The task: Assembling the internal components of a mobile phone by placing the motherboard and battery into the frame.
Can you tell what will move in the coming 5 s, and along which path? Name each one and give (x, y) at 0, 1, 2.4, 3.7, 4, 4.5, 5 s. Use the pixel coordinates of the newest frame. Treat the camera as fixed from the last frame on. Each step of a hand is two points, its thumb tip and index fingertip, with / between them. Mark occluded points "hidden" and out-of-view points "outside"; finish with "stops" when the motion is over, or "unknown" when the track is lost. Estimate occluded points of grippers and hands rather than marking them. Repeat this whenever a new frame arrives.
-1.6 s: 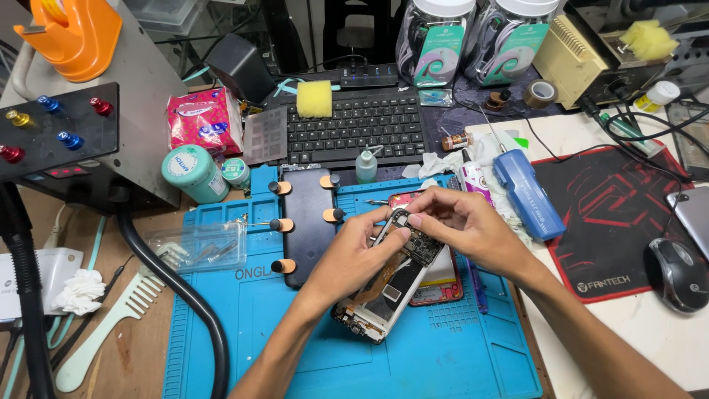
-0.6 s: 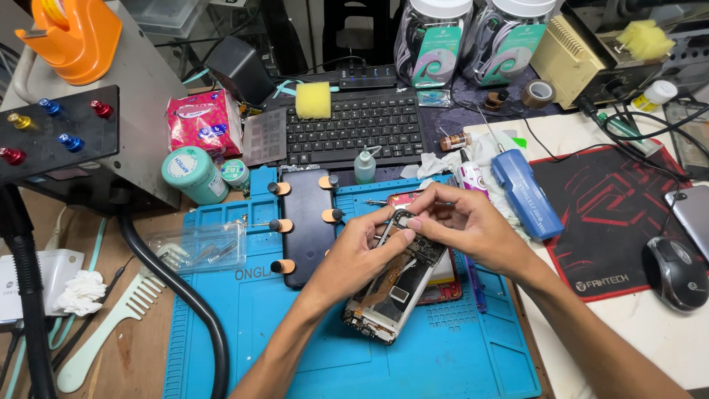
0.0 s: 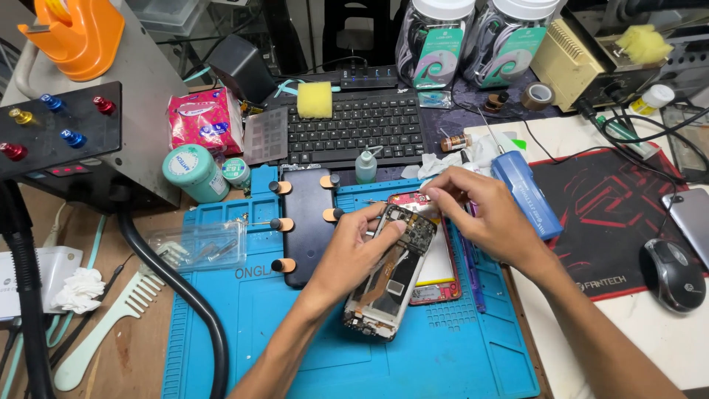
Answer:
phone chassis with motherboard: (390, 273) (392, 275) (393, 291) (397, 282) (404, 282) (362, 216) (372, 215)
left hand: (410, 220)/(418, 215) (411, 226)/(415, 228) (412, 239)/(417, 254) (406, 231)/(411, 243) (420, 225)/(423, 241) (343, 168)/(357, 180) (355, 171)/(372, 172)
right hand: (428, 194)/(422, 194) (432, 194)/(426, 188) (419, 234)/(410, 228) (418, 211)/(402, 201) (419, 211)/(410, 205) (427, 217)/(430, 199) (422, 285)/(430, 219)

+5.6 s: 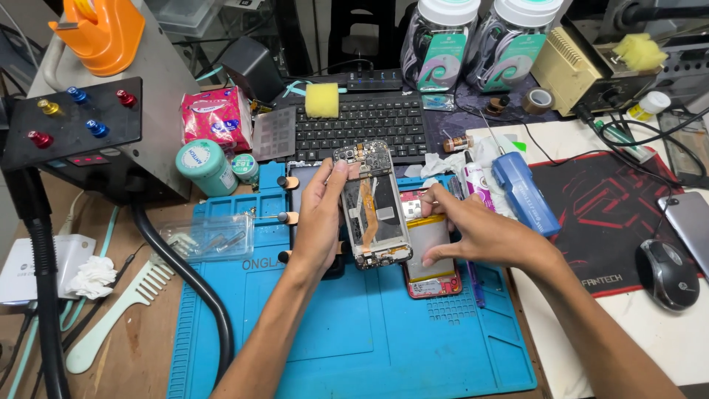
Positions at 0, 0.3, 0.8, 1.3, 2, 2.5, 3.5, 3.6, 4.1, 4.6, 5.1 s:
phone chassis with motherboard: (371, 204) (370, 198) (388, 197) (398, 196) (403, 204) (398, 196) stops
silver battery with yellow edges: (429, 247) (447, 200) (449, 173) (413, 192) (397, 204) (391, 198) (369, 193) stops
left hand: (335, 168)/(348, 156) (329, 166)/(324, 157) (377, 197)/(359, 155) (397, 194)/(397, 171) (403, 213)/(396, 174) (395, 202)/(385, 164) (403, 203)/(389, 174) stops
right hand: (423, 271)/(429, 216) (450, 201)/(452, 192) (475, 168)/(462, 154) (432, 195)/(433, 168) (418, 210)/(429, 168) (416, 210)/(411, 185) (406, 243)/(400, 240) (407, 243)/(401, 241) (403, 236)/(403, 231) (404, 238)/(403, 236) (411, 223)/(406, 231)

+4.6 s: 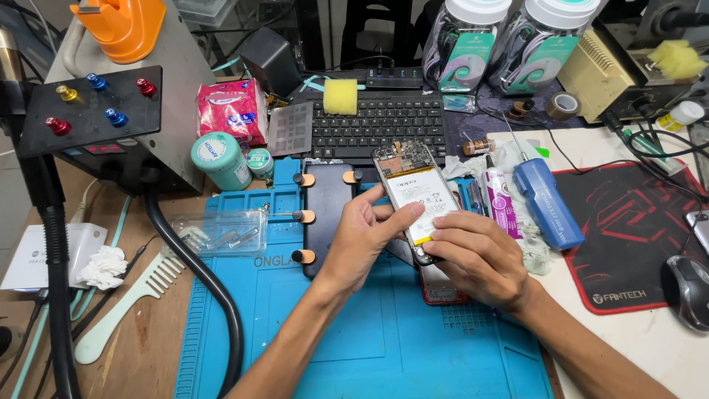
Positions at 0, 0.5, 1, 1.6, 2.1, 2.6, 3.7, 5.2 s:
phone chassis with motherboard: (420, 203) (421, 201) (418, 195) (429, 207) (429, 208) (425, 204) (414, 196) (428, 242)
silver battery with yellow edges: (423, 205) (425, 202) (422, 199) (432, 209) (432, 211) (428, 208) (421, 198) (429, 234)
left hand: (430, 207)/(414, 175) (428, 206)/(412, 176) (426, 204)/(410, 168) (433, 210)/(425, 182) (433, 211)/(428, 183) (431, 208)/(420, 177) (426, 210)/(400, 166) (441, 219)/(437, 193)
right hand: (424, 245)/(425, 243) (433, 230)/(427, 238) (425, 239)/(428, 239) (430, 245)/(437, 247) (431, 248)/(438, 245) (431, 240)/(433, 246) (443, 230)/(442, 240) (451, 201)/(459, 170)

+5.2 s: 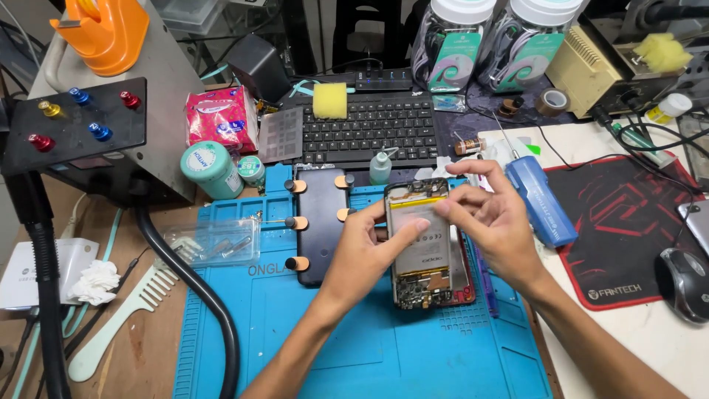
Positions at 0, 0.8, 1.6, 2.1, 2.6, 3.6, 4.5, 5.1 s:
phone chassis with motherboard: (421, 245) (420, 249) (420, 252) (422, 253) (388, 279) (381, 313) (377, 309) (396, 255)
silver battery with yellow edges: (421, 237) (422, 243) (422, 248) (424, 249) (397, 270) (387, 310) (384, 304) (402, 246)
left hand: (432, 223)/(427, 196) (429, 232)/(427, 202) (430, 237)/(433, 212) (436, 231)/(437, 214) (408, 245)/(420, 224) (409, 291)/(444, 273) (405, 286)/(438, 267) (407, 226)/(391, 198)
right hand: (443, 203)/(450, 172) (456, 203)/(464, 190) (448, 207)/(440, 209) (444, 210)/(444, 215) (433, 266)/(441, 226) (426, 304)/(434, 297) (428, 305)/(434, 290) (443, 220)/(454, 201)

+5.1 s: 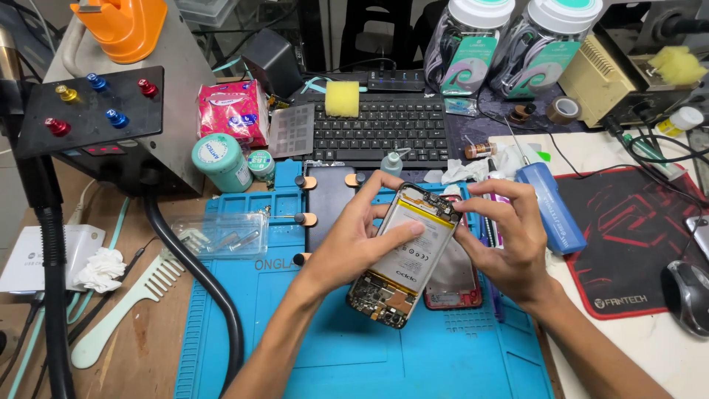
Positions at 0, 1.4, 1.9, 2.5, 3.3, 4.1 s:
phone chassis with motherboard: (405, 255) (434, 235) (432, 239) (434, 243) (430, 241) (438, 250)
silver battery with yellow edges: (412, 247) (437, 248) (436, 252) (436, 257) (434, 256) (441, 260)
left hand: (420, 226)/(403, 198) (436, 238)/(431, 205) (435, 240)/(434, 208) (438, 241)/(440, 211) (436, 240)/(436, 212) (441, 238)/(440, 207)
right hand: (453, 222)/(466, 204) (458, 198)/(437, 192) (451, 203)/(437, 207) (455, 208)/(444, 216) (453, 209)/(446, 213) (447, 209)/(446, 220)

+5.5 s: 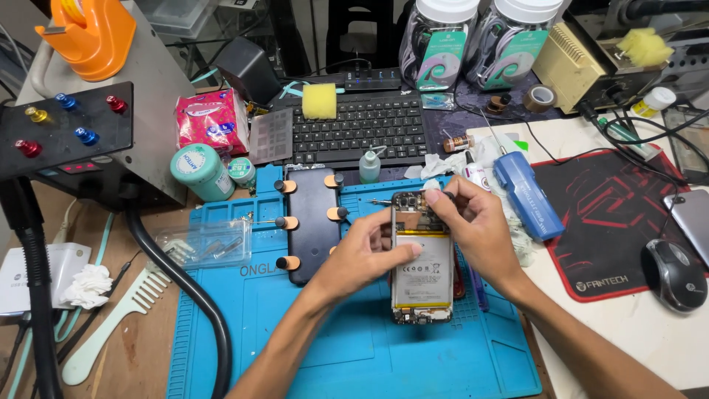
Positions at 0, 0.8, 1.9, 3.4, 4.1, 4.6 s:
phone chassis with motherboard: (422, 258) (361, 210) (366, 212) (356, 206) (352, 200) (378, 200)
silver battery with yellow edges: (422, 269) (365, 217) (369, 222) (361, 213) (354, 208) (384, 208)
red phone frame: hidden (427, 245) (426, 246) (433, 223) (437, 170) (410, 192)
left hand: (421, 250)/(425, 222) (355, 195)/(356, 171) (360, 198)/(362, 175) (345, 194)/(347, 171) (318, 176)/(367, 167) (370, 193)/(361, 154)
right hand: (430, 191)/(443, 217) (442, 222)/(443, 195) (445, 288)/(428, 226) (457, 254)/(447, 230) (478, 163)/(427, 167) (414, 231)/(421, 175)

